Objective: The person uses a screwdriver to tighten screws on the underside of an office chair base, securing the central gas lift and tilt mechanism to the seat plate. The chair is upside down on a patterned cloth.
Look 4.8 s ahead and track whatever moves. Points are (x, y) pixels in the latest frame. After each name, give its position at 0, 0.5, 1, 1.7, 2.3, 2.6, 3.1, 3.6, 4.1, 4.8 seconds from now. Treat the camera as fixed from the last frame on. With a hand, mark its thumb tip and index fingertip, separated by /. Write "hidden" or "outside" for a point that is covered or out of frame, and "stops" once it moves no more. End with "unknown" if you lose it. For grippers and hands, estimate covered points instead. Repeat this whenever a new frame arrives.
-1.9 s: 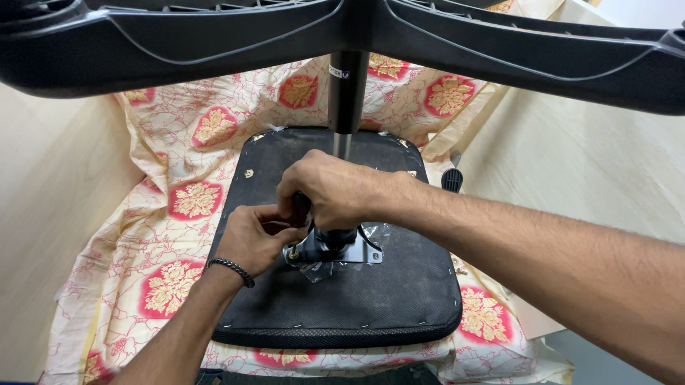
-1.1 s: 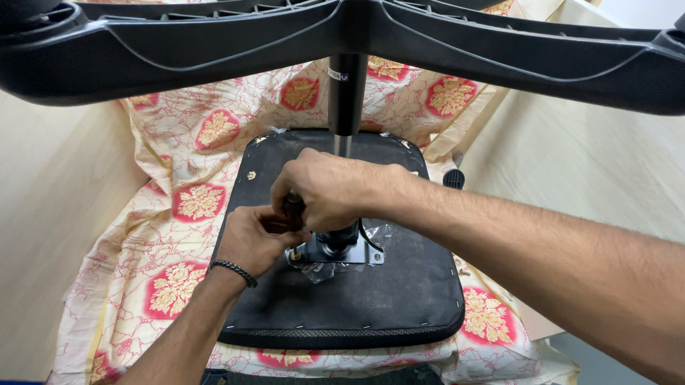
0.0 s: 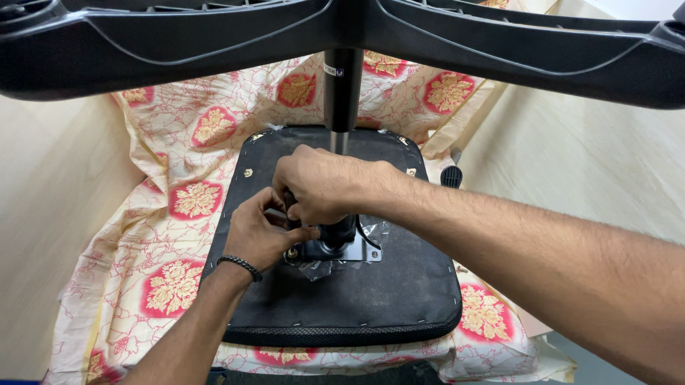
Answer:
black and red screwdriver: (292, 214) (285, 217) (291, 217) (286, 217) (288, 218) (291, 227) (290, 228) (282, 230) (295, 220) (295, 218)
left hand: (313, 236)/(291, 219) (305, 236)/(289, 224) (299, 231)/(296, 215) (303, 237)/(300, 223) (316, 236)/(294, 226) (299, 253)/(286, 235) (298, 247)/(291, 239) (294, 259)/(292, 250) (302, 245)/(299, 236) (304, 245)/(286, 245)
right hand: (296, 218)/(297, 210) (284, 226)/(296, 209) (303, 209)/(289, 206) (296, 215)/(283, 210) (291, 213)/(294, 207) (296, 214)/(287, 226) (277, 214)/(305, 208) (293, 232)/(283, 225) (272, 238)/(294, 207) (307, 208)/(297, 215)

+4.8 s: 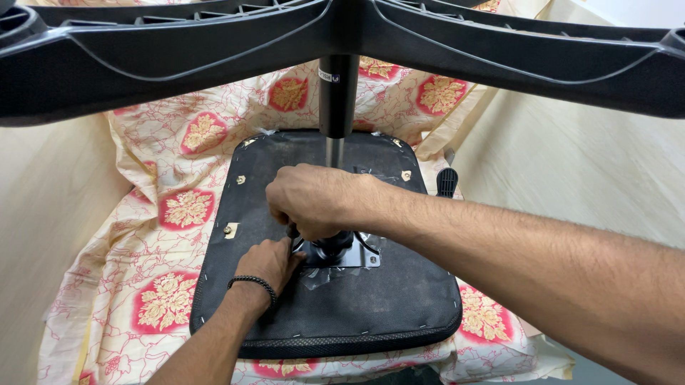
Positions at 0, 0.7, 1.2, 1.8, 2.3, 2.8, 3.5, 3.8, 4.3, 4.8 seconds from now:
black and red screwdriver: (293, 229) (310, 209) (320, 212) (321, 215) (322, 215) (325, 218) (324, 219) (361, 224) (423, 259) (472, 255)
small metal screw: hidden (289, 265) (289, 269) hidden hidden hidden hidden (322, 273) (414, 287) (472, 283)
left hand: (302, 254)/(283, 255) (291, 268)/(287, 257) (301, 269)/(280, 263) (296, 261)/(275, 271) (293, 268)/(281, 267) (291, 258)/(293, 279) (296, 256)/(298, 269) (309, 256)/(311, 261) (391, 281)/(391, 278) (440, 281)/(437, 272)
right hand: (305, 218)/(295, 225) (329, 207)/(315, 195) (338, 214)/(335, 199) (340, 219)/(337, 206) (344, 221)/(342, 211) (346, 226)/(346, 220) (347, 232)/(345, 222) (382, 232)/(369, 236) (411, 283)/(419, 291) (454, 275)/(453, 284)

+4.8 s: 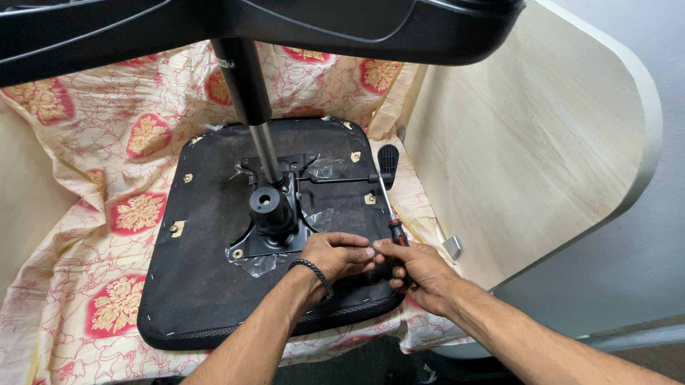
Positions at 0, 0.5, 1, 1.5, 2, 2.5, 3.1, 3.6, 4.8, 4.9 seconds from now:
black and red screwdriver: (395, 225) (420, 219) (424, 221) (420, 208) (401, 178) (389, 174) (389, 171) (379, 176) (379, 154) (384, 157)
small metal screw: (374, 248) (399, 239) (426, 231) (426, 231) (426, 231) hidden hidden hidden hidden hidden
left hand: (367, 252)/(367, 245) (373, 260)/(367, 249) (373, 258)/(365, 243) (384, 259)/(367, 214) (387, 255)/(372, 206) (384, 258)/(371, 207) (364, 260)/(371, 209) (348, 246)/(364, 228) (393, 169)/(387, 157) (400, 172)/(395, 160)
right hand: (379, 246)/(379, 254) (418, 239)/(419, 244) (424, 241)/(430, 242) (428, 212)/(436, 204) (409, 176)/(426, 169) (391, 162)/(408, 151) (387, 163)/(400, 170) (385, 175)/(408, 165) (387, 158)/(396, 154) (373, 151)/(395, 139)

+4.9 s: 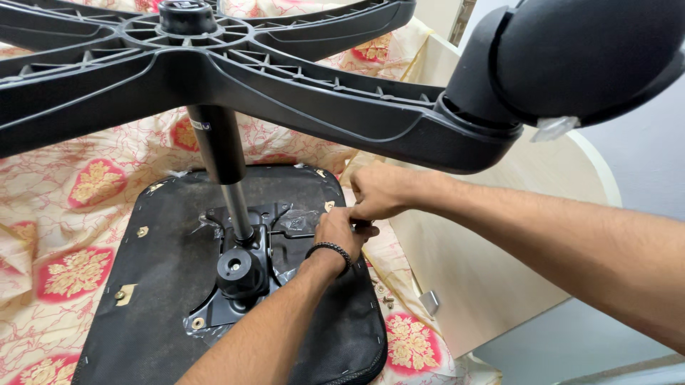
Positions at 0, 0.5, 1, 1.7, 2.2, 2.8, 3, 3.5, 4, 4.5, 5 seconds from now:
left hand: (374, 231)/(369, 218) (369, 232)/(366, 222) (365, 227)/(355, 215) (363, 234)/(349, 221) (362, 224)/(358, 211) (364, 223)/(358, 211) (362, 225)/(357, 213) (366, 225)/(359, 211) (367, 228)/(357, 218) (372, 224)/(357, 221) (371, 231)/(362, 219)
right hand: (348, 213)/(369, 201) (364, 217)/(385, 209) (354, 217)/(370, 200) (354, 218)/(372, 201) (358, 210)/(367, 201) (367, 208)/(361, 204) (355, 211)/(366, 197) (357, 212)/(362, 201) (349, 214)/(375, 226) (355, 212)/(361, 205) (367, 220)/(381, 218)

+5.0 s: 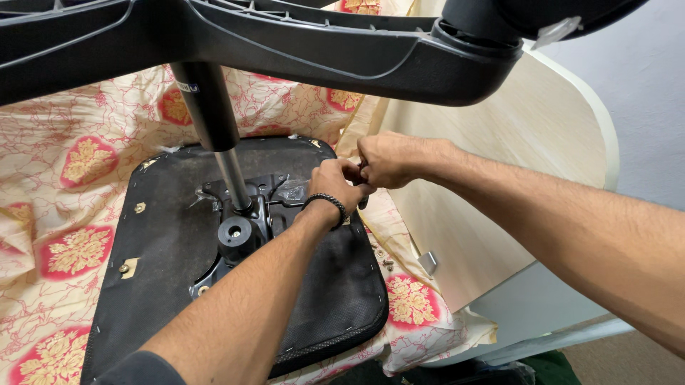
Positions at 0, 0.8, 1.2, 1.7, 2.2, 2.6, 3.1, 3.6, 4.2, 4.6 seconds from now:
right hand: (366, 176)/(379, 174) (373, 180)/(379, 160) (358, 163)/(386, 178) (370, 172)/(379, 168) (365, 170)/(366, 164) (352, 162)/(381, 178) (370, 169)/(362, 160) (372, 168)/(362, 161) (373, 165)/(362, 160) (364, 163)/(364, 152)

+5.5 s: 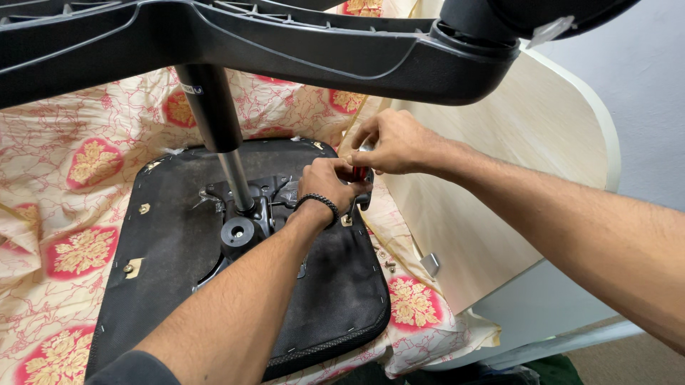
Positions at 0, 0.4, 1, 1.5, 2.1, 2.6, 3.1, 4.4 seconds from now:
right hand: (353, 161)/(360, 148) (364, 169)/(356, 156) (358, 156)/(374, 147) (355, 151)/(377, 151) (350, 161)/(371, 156) (355, 155)/(377, 154) (354, 159)/(375, 152) (354, 164)/(364, 150)

